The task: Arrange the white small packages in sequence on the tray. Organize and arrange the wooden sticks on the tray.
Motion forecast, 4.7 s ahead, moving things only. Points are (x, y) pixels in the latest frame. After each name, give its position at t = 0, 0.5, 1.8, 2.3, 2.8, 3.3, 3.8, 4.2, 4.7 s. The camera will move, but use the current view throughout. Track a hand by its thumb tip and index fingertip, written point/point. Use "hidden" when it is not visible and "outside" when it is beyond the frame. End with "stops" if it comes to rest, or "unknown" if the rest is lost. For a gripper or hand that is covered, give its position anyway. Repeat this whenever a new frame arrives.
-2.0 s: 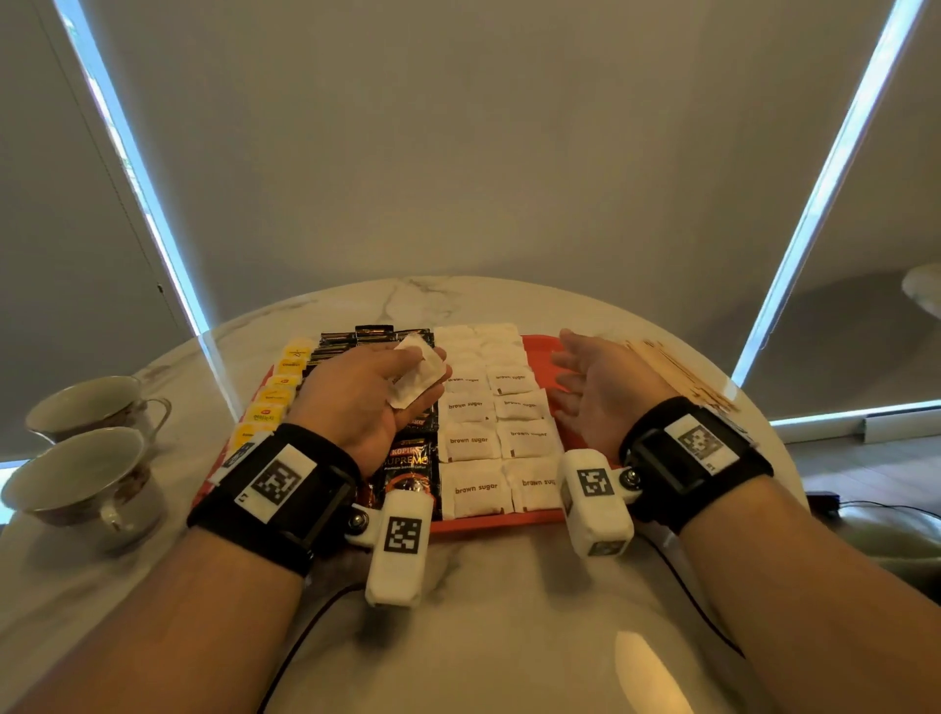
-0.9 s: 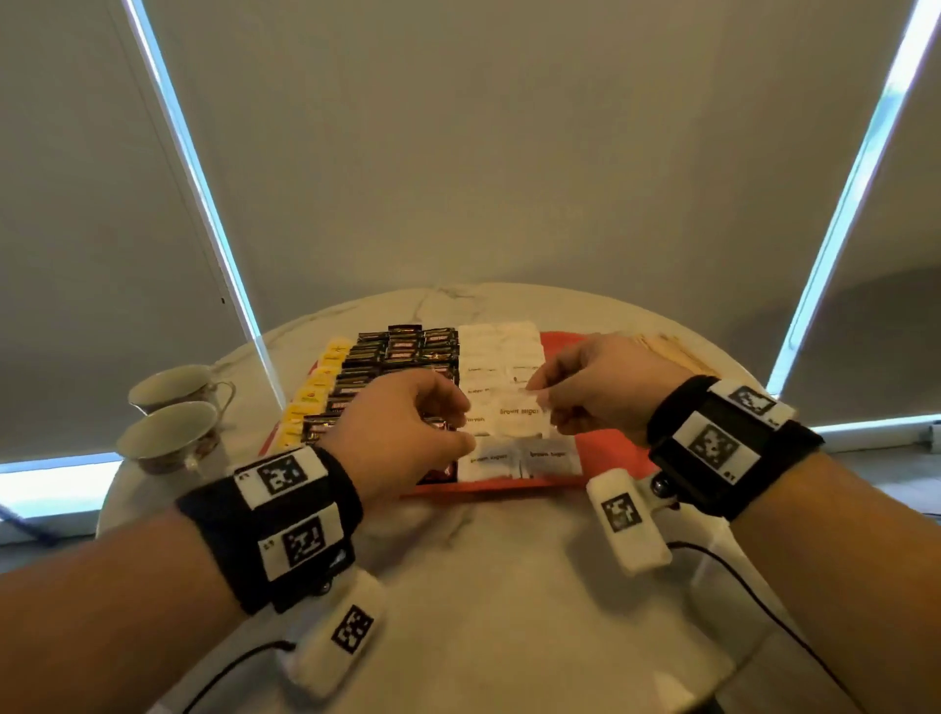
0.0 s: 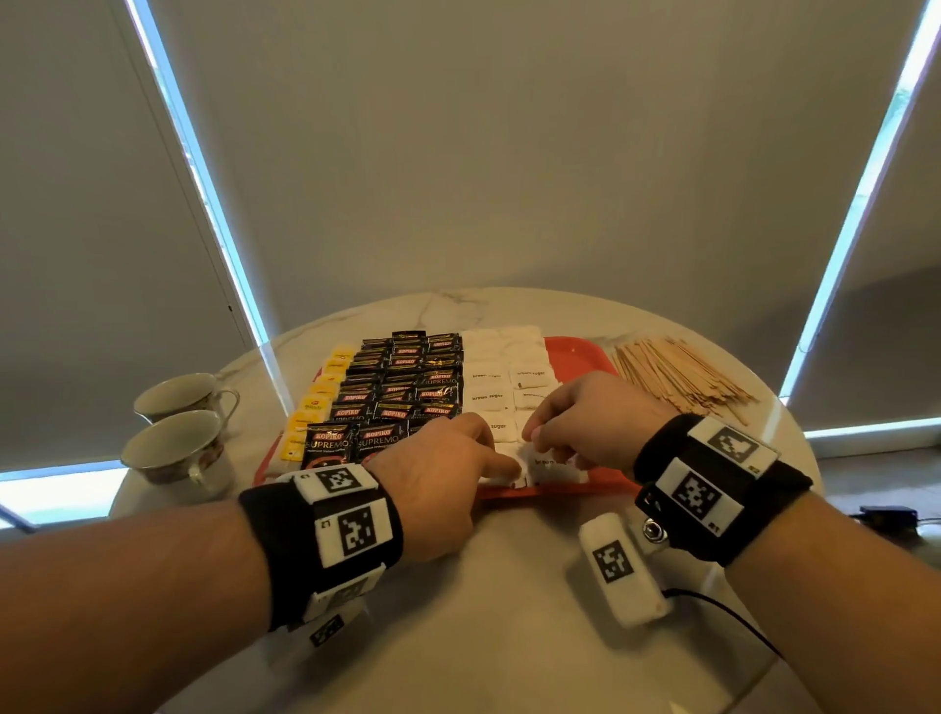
white brown-sugar packet: (507, 461) (511, 459) (525, 440) stops
pile of wooden stir sticks: (678, 374) (678, 374) (678, 374) (648, 353) (625, 388) (449, 533) (432, 556) (464, 548) (464, 548)
bundle of wooden stir sticks: hidden hidden hidden hidden hidden hidden hidden (419, 512) (425, 397)
left hand: (476, 502)/(529, 464) (482, 501)/(532, 470) (449, 468)/(458, 459) (441, 411)/(431, 397) (432, 381)/(421, 371) (440, 406)/(449, 404) (482, 422)/(486, 425) (372, 419)/(368, 433) (336, 367)/(347, 370)
right hand: (541, 437)/(528, 440) (531, 436)/(526, 446) (615, 309)/(623, 309) (618, 371)/(651, 367) (630, 417)/(627, 365) (486, 588)/(432, 494) (439, 616)/(431, 519) (430, 535)/(435, 522) (426, 419)/(420, 435)

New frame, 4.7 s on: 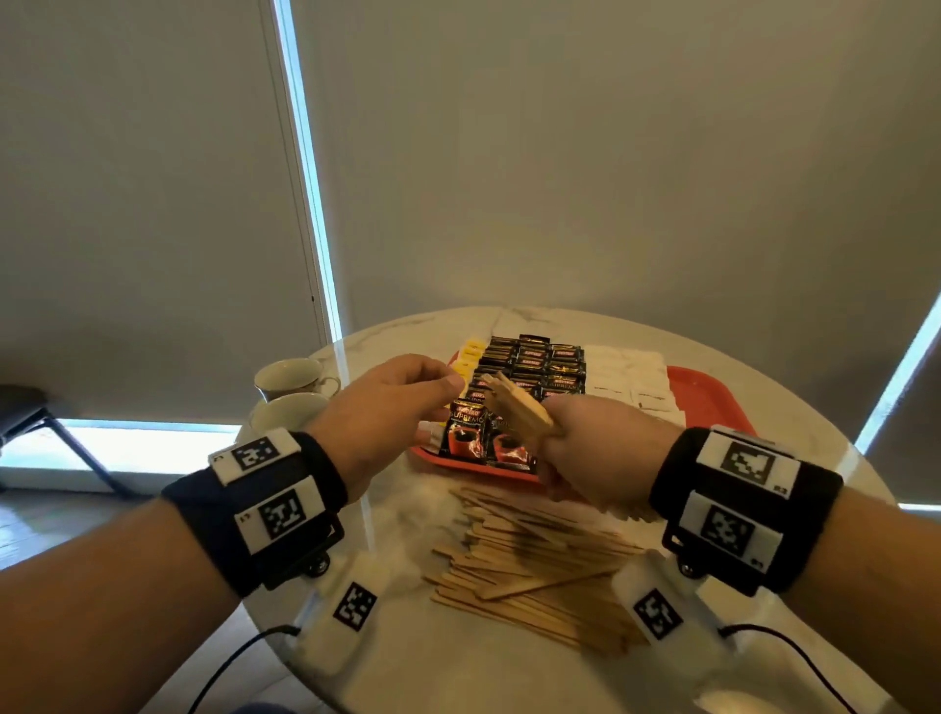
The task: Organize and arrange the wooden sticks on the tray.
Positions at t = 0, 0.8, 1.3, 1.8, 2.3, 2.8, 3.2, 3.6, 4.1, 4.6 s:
bundle of wooden stir sticks: (532, 412) (576, 345) (618, 257) (567, 282) (514, 324) (496, 306) (499, 301) (506, 305) (503, 303) (517, 314)
left hand: (456, 374)/(462, 377) (544, 289)/(567, 267) (508, 270)/(556, 306) (505, 282)/(561, 322) (534, 284)/(550, 307) (531, 265)/(532, 307) (530, 276)/(476, 219) (513, 264)/(514, 250) (525, 256)/(523, 270) (477, 226)/(497, 244)
right hand: (531, 433)/(524, 446) (528, 326)/(551, 343) (610, 206)/(611, 256) (533, 267)/(543, 300) (490, 360)/(484, 353) (517, 289)/(512, 312) (519, 305)/(519, 317) (513, 298)/(510, 314) (519, 289)/(492, 313) (523, 295)/(533, 303)

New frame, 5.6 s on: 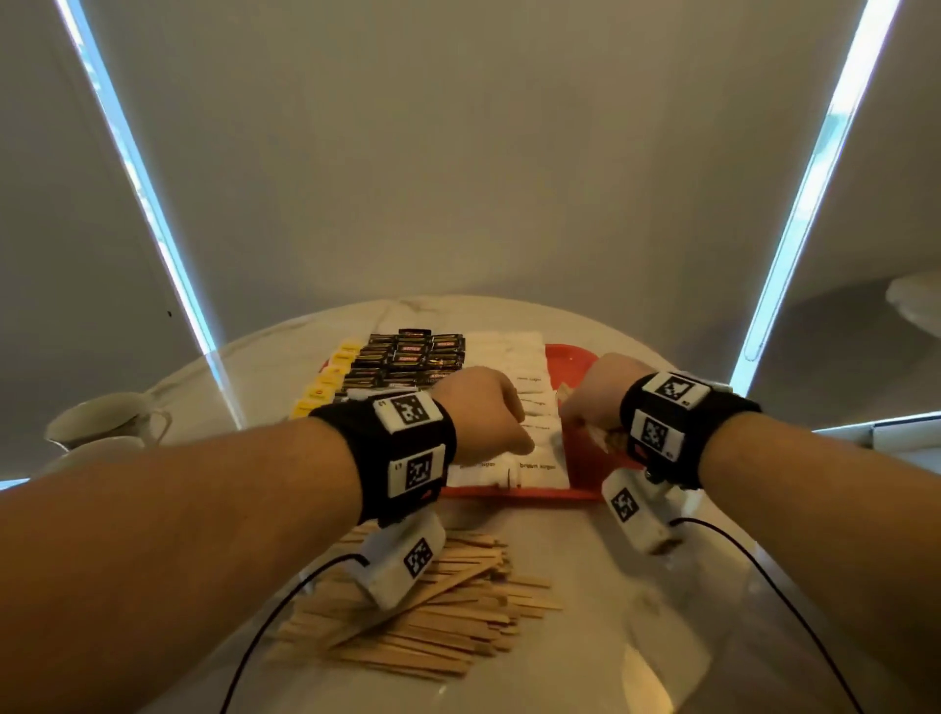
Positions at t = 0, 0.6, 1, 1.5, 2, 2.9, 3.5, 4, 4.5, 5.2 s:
pile of wooden stir sticks: (419, 611) (419, 611) (419, 611) (419, 611) (419, 611) (419, 611) (419, 611) (419, 611) (406, 575) (414, 576)
bundle of wooden stir sticks: (573, 405) (597, 449) (589, 439) (593, 436) (594, 443) (595, 450) (591, 445) (594, 444) (577, 415) (577, 415)
left hand: (534, 438)/(523, 419) (578, 471)/(574, 427) (577, 473)/(581, 456) (596, 478)/(604, 461) (592, 486)/(605, 454) (597, 501)/(596, 449) (592, 499)/(599, 451) (589, 477)/(590, 423) (330, 636)/(332, 543) (286, 591)/(287, 502)
right hand: (561, 415)/(585, 410) (584, 416)/(600, 420) (608, 435)/(621, 446) (605, 420)/(613, 432) (586, 380)/(581, 388) (594, 425)/(607, 424) (574, 393)/(570, 393) (595, 388)/(590, 393) (392, 670)/(375, 519) (368, 543)/(359, 534)

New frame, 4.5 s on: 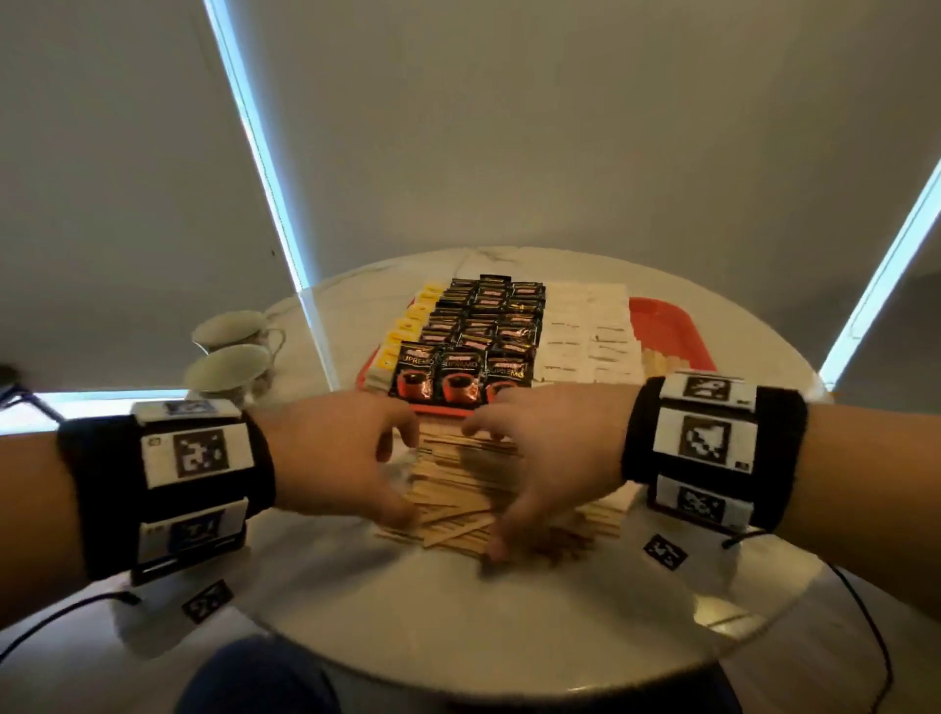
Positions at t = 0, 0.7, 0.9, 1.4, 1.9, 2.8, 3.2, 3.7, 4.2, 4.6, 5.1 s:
pile of wooden stir sticks: (478, 498) (457, 491) stops
bundle of wooden stir sticks: hidden (428, 448) (446, 404) (458, 330) (489, 289) (489, 214) (452, 252) (401, 230) (420, 235) (442, 244) (434, 239)
left hand: (427, 520)/(426, 449) (386, 484)/(385, 413) (389, 408)/(380, 361) (403, 285)/(405, 254) (447, 218)/(477, 200) (420, 217)/(497, 244) (477, 230)/(490, 222) (370, 165)/(396, 217) (433, 174)/(447, 226) (428, 202)/(430, 177) (460, 204)/(430, 154)
right hand: (483, 551)/(463, 434) (456, 454)/(446, 448) (451, 417)/(446, 417) (413, 332)/(427, 341) (430, 262)/(454, 282) (459, 190)/(466, 219) (433, 297)/(431, 288) (452, 208)/(432, 251) (443, 223)/(435, 239) (459, 236)/(467, 237) (452, 236)/(447, 250)

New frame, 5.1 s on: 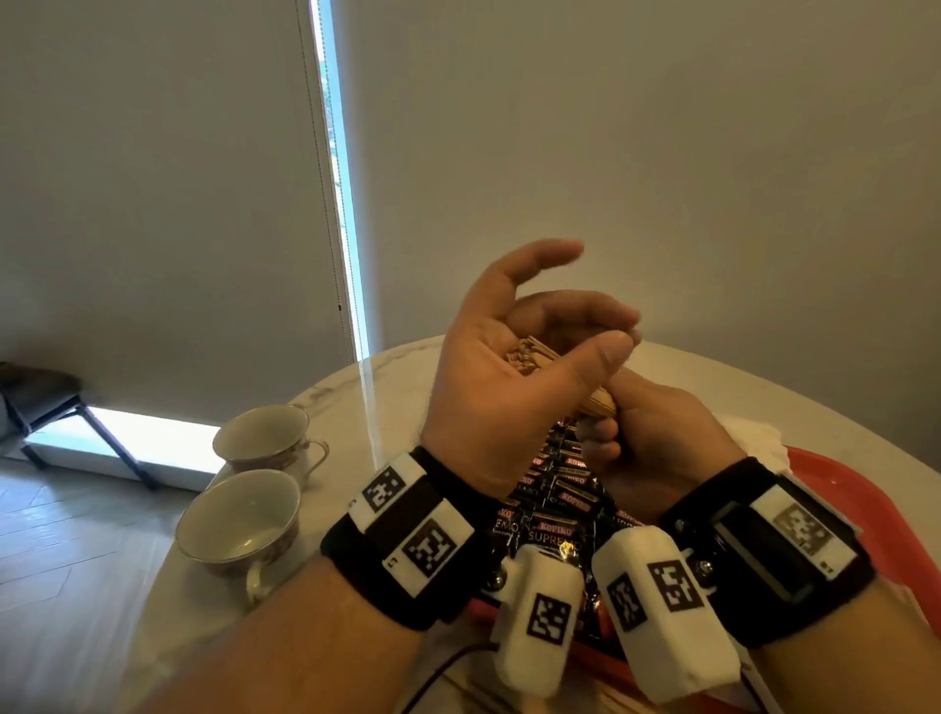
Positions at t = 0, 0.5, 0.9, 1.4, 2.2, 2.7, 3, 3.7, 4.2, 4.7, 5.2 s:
pile of wooden stir sticks: (522, 702) (522, 702) (522, 702) (522, 702) (522, 702) (522, 702) (522, 702) (522, 702) (522, 702) outside outside
bundle of wooden stir sticks: (559, 375) (550, 389) (578, 395) (686, 383) (799, 479) (858, 529) (861, 533) (870, 534) (861, 533) stops
left hand: (625, 352)/(585, 268) (613, 330)/(581, 388) (495, 251)/(512, 322) (675, 313)/(665, 363) (857, 509)/(816, 486) (835, 524)/(804, 491) (843, 531)/(817, 502) (890, 590)/(852, 520) (833, 504)/(859, 506) outside/(505, 700) outside
right hand: (576, 361)/(565, 378) (579, 345)/(526, 372) (576, 379)/(620, 389) (706, 421)/(726, 426) (835, 520)/(874, 532) (872, 500)/(882, 506) (866, 517)/(874, 514) (875, 585)/(848, 532) (835, 530)/(815, 513) outside outside

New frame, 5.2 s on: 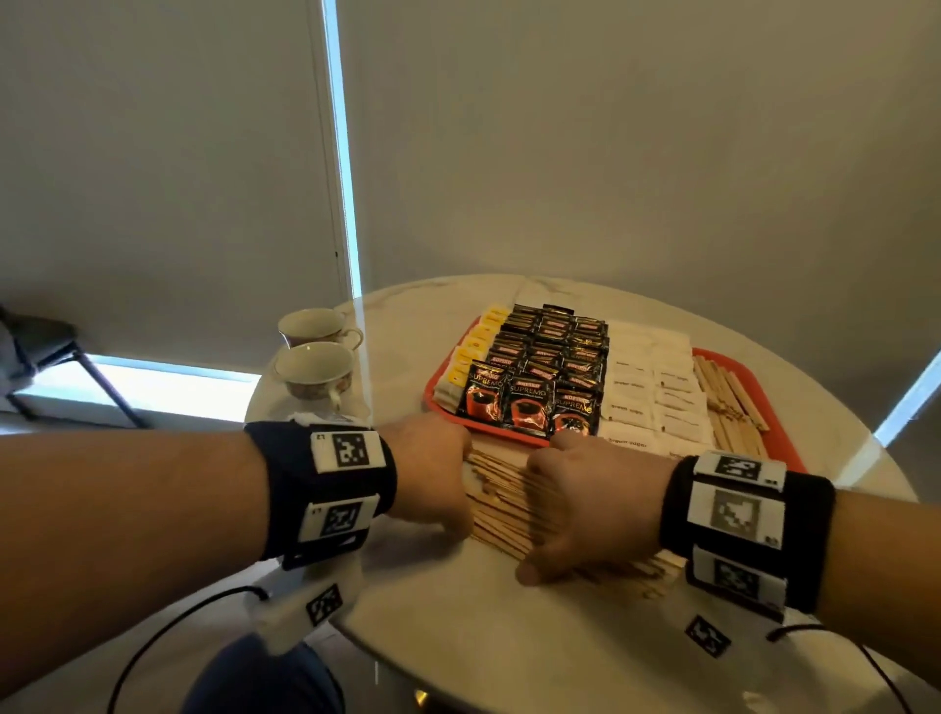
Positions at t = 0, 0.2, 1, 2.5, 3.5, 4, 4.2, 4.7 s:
bundle of wooden stir sticks: hidden hidden (552, 389) (579, 236) (535, 214) (559, 228) (557, 228) (551, 213)
left hand: (465, 540)/(470, 481) (463, 507)/(468, 462) (508, 302)/(509, 275) (505, 229)/(568, 257) (568, 156)/(593, 185) (580, 176)/(558, 118) (566, 175)/(570, 163) (613, 195)/(611, 154)
right hand: (509, 577)/(527, 478) (504, 550)/(505, 482) (513, 367)/(510, 376) (532, 236)/(543, 272) (575, 208)/(557, 242) (570, 234)/(564, 245) (572, 206)/(562, 235) (563, 242)/(565, 238)

